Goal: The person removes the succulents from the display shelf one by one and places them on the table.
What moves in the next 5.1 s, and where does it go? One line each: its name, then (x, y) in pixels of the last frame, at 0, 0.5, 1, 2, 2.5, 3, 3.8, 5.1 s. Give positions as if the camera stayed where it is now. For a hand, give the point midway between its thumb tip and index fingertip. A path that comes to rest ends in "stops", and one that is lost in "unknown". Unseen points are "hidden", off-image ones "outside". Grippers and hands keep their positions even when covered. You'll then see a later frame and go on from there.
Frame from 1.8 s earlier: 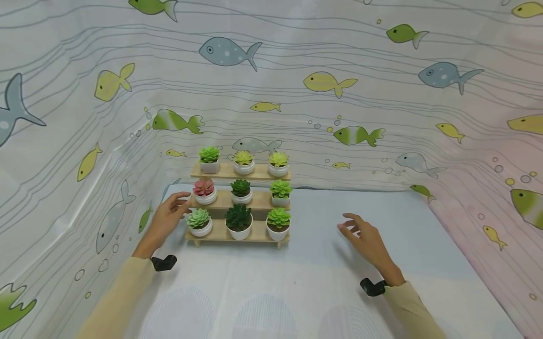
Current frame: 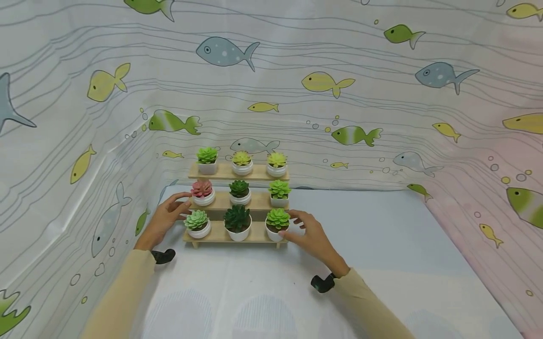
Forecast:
bright green succulent in round white pot: (277, 225) (278, 225) (278, 224) (310, 209) (324, 197) (325, 191) (326, 191) (330, 196)
right hand: (277, 223) (273, 223) (273, 223) (304, 209) (318, 197) (321, 189) (320, 191) (325, 195)

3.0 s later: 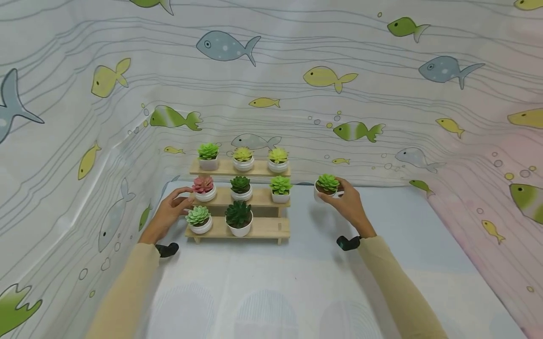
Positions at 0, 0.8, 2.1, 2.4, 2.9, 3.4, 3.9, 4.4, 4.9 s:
right hand: (322, 186) (322, 188) (326, 191) (327, 191) (328, 189) (335, 182) (324, 181) (306, 185) (290, 195)

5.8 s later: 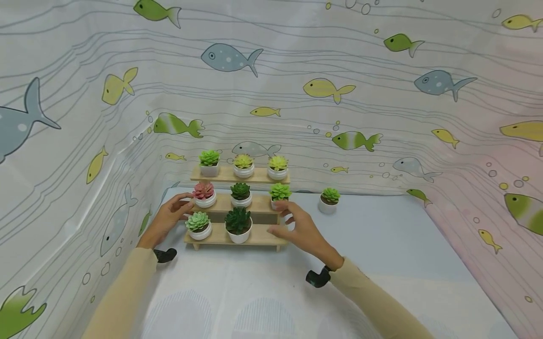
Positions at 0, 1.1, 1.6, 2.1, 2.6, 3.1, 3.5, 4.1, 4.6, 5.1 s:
dark green succulent in white pot: (238, 225) (239, 225) (239, 225) (238, 226) (240, 227) (250, 225) (262, 224) (277, 221) (289, 220) (303, 217)
right hand: (266, 217) (241, 226) (235, 224) (234, 226) (235, 227) (247, 225) (258, 224) (273, 221) (285, 221) (301, 218)

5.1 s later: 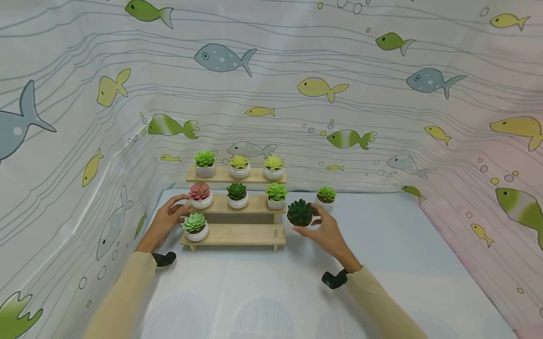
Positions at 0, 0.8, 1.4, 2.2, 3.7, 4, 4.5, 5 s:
dark green succulent in white pot: (300, 216) (321, 213) (338, 208) (351, 199) stops
right hand: (297, 217) (318, 214) (335, 210) (348, 201) (353, 196) (358, 185) (343, 179) (315, 187)

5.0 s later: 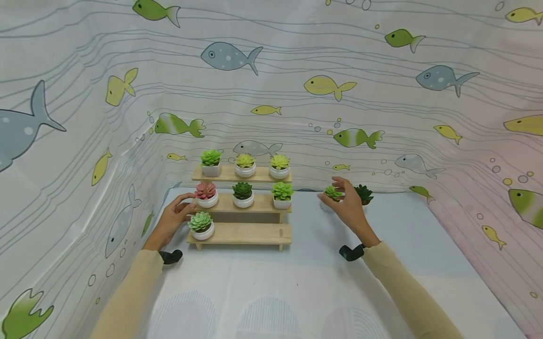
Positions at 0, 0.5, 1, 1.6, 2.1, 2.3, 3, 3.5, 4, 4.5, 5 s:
right hand: (321, 186) (302, 192) (289, 196) (274, 201) (262, 204) (257, 207) (235, 219) (218, 224) (206, 230) (199, 231) (198, 228)

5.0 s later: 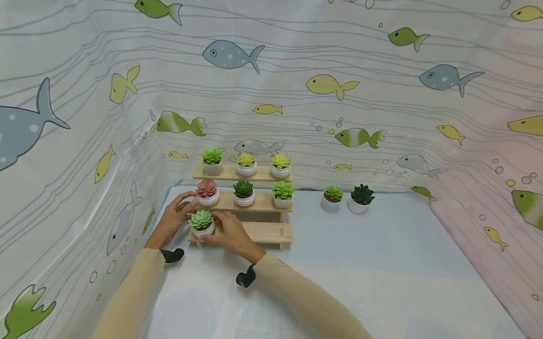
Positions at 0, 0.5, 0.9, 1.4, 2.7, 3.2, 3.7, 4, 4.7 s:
pale mint succulent in white pot: (203, 224) (203, 224) (202, 224) (200, 225) (227, 227) (246, 223) (264, 219) (277, 217) (300, 215)
right hand: (199, 226) (198, 225) (196, 224) (194, 226) (221, 227) (242, 223) (259, 220) (272, 218) (296, 215)

